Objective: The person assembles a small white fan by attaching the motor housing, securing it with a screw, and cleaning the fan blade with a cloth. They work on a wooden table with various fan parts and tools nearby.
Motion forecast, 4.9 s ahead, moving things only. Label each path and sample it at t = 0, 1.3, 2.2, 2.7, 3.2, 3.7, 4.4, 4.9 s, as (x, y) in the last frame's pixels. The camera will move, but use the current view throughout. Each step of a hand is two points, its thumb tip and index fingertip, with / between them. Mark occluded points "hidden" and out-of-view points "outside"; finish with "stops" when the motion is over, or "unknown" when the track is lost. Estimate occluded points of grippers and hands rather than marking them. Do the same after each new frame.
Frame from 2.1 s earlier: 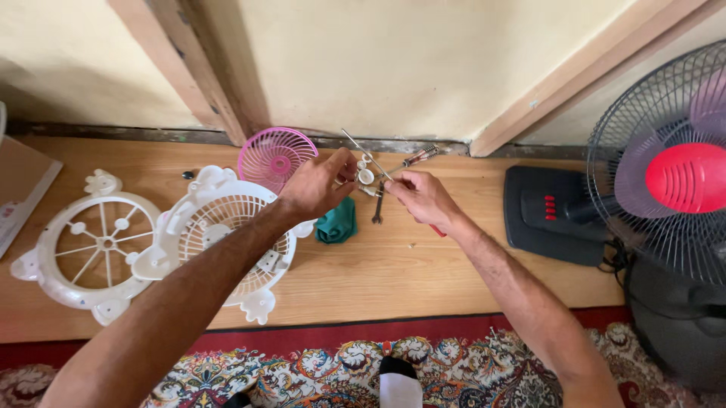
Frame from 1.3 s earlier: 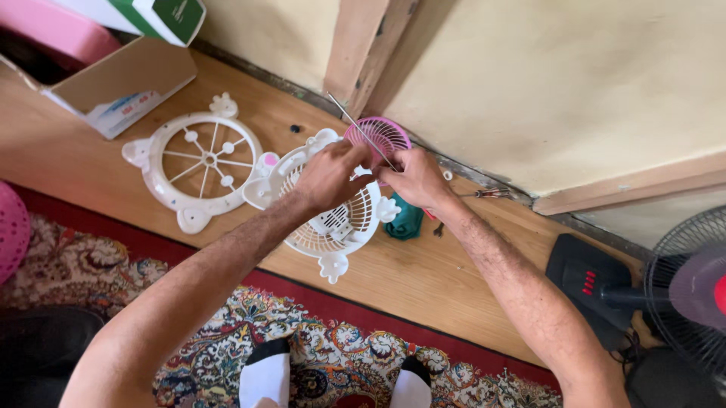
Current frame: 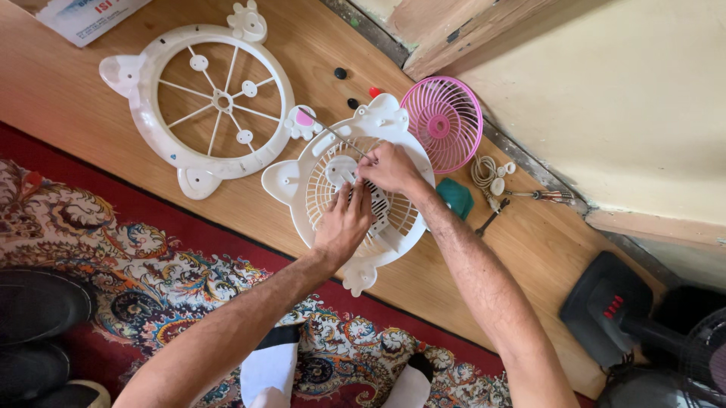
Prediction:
long screwdriver with red handle: (361, 153) (356, 143) (438, 192) (426, 196) (416, 194) (406, 191) (401, 185) (400, 186)
right hand: (361, 172)/(362, 172) (360, 170)/(363, 167) (453, 205)/(441, 193) (443, 202)/(442, 200) (428, 201)/(427, 197) (420, 199)/(424, 196) (421, 188)/(413, 183) (412, 180)/(409, 167)

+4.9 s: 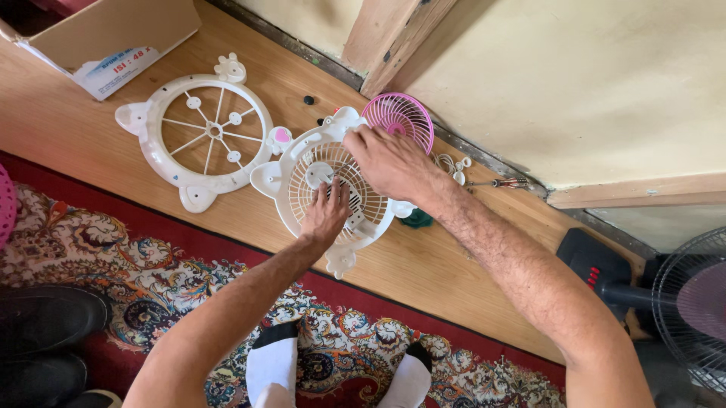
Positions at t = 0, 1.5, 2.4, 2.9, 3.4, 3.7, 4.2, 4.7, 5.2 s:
right hand: (361, 152)/(357, 142) (350, 166)/(374, 161) (360, 161)/(365, 145) (340, 164)/(358, 158) (359, 166)/(360, 159) (350, 166)/(369, 153) (338, 175)/(333, 163) (368, 151)/(355, 129) (336, 179)/(347, 162)

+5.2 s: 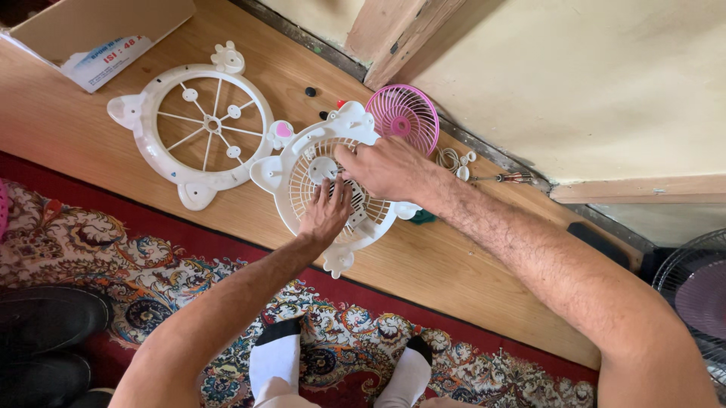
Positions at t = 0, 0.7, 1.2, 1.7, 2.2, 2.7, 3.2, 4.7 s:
long screwdriver with red handle: (354, 161) (347, 166) hidden hidden hidden (406, 144) (516, 172) (504, 185)
left hand: (348, 207)/(345, 184) (337, 209)/(345, 184) (347, 207)/(345, 183) (347, 208)/(346, 184) (347, 207)/(345, 184) (351, 208)/(349, 177) (362, 211)/(365, 186) (469, 194)/(484, 195)
right hand: (343, 177)/(354, 159) (361, 165)/(363, 161) (340, 160)/(359, 155) (370, 150)/(359, 140) (335, 161)/(361, 149) (409, 141)/(429, 144) (539, 171)/(542, 173) (503, 193)/(502, 185)

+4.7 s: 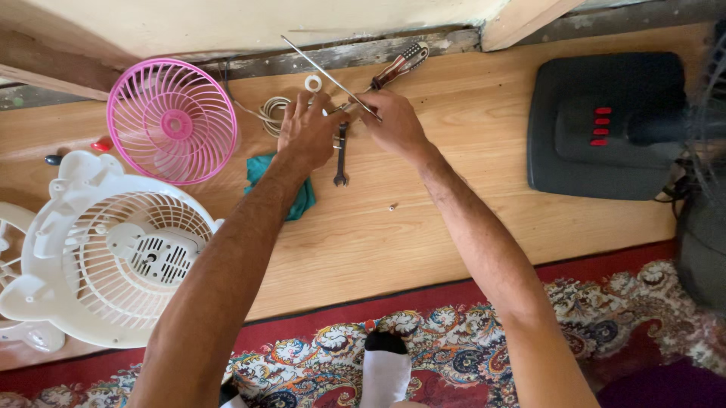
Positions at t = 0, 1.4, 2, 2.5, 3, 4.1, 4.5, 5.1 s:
long screwdriver with red handle: (354, 97) (353, 108) (303, 102) (125, 197) outside (106, 229) (105, 230) (116, 224)
left hand: (326, 134)/(348, 120) (335, 124)/(334, 106) (284, 125)/(284, 115) (129, 203)/(153, 208) outside (87, 262)/(70, 249) stops
right hand: (358, 110)/(352, 97) (356, 121)/(354, 120) (297, 134)/(293, 132) (137, 237)/(134, 221) outside (116, 247)/(122, 237) (112, 249)/(118, 236) (127, 237)/(128, 233)

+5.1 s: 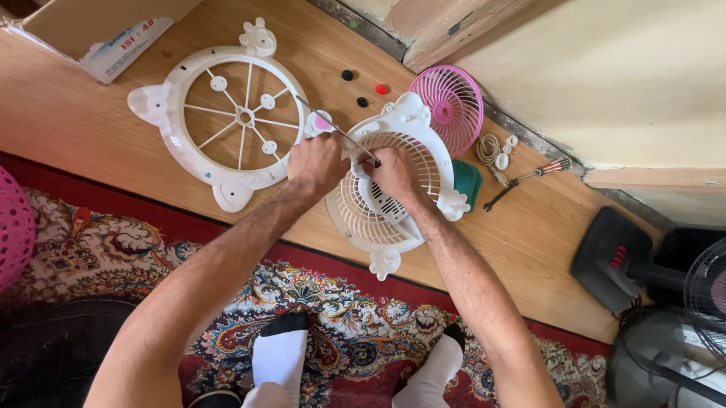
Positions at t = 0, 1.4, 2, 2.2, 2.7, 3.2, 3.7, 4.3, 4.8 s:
long screwdriver with red handle: (363, 150) (364, 148) (432, 166) (443, 169) (440, 168) (421, 171) (413, 174) (383, 173) hidden
left hand: (349, 165)/(333, 146) (347, 164)/(333, 144) (344, 160)/(340, 123) (347, 157)/(358, 117) (350, 161)/(382, 131) (344, 167)/(346, 170) (347, 168)/(348, 168) (344, 167)/(346, 167) (346, 165)/(350, 160)
right hand: (364, 163)/(363, 160) (359, 162)/(367, 149) (459, 182)/(448, 167) (459, 179)/(445, 166) (456, 181)/(448, 168) (442, 182)/(434, 173) (429, 182)/(428, 175) (415, 180)/(404, 169) (394, 172)/(393, 166)

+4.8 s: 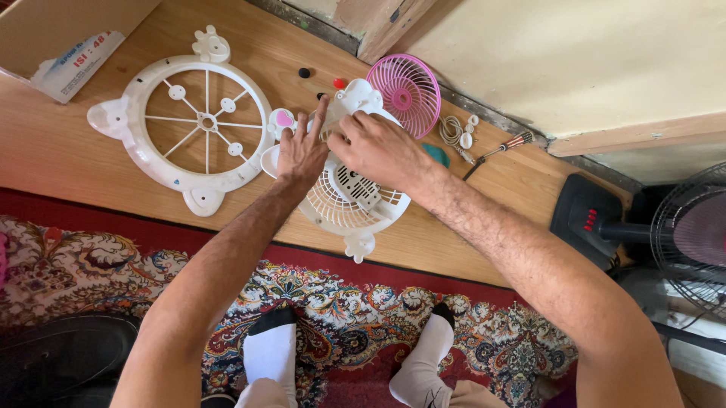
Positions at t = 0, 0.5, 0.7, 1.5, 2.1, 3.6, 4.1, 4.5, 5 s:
left hand: (311, 154)/(315, 149) (312, 151)/(323, 129) (308, 155)/(315, 149) (307, 154)/(310, 153) (308, 156)/(311, 155) (311, 153)/(313, 150) (306, 150)/(324, 120) (309, 153)/(319, 138) (308, 151)/(323, 116)
right hand: (352, 148)/(349, 142) (343, 149)/(338, 135) (336, 151)/(349, 135) (342, 142)/(348, 127) (346, 140)/(339, 129) (343, 135)/(328, 103) (320, 152)/(342, 131) (340, 138)/(330, 111) (327, 152)/(340, 129)

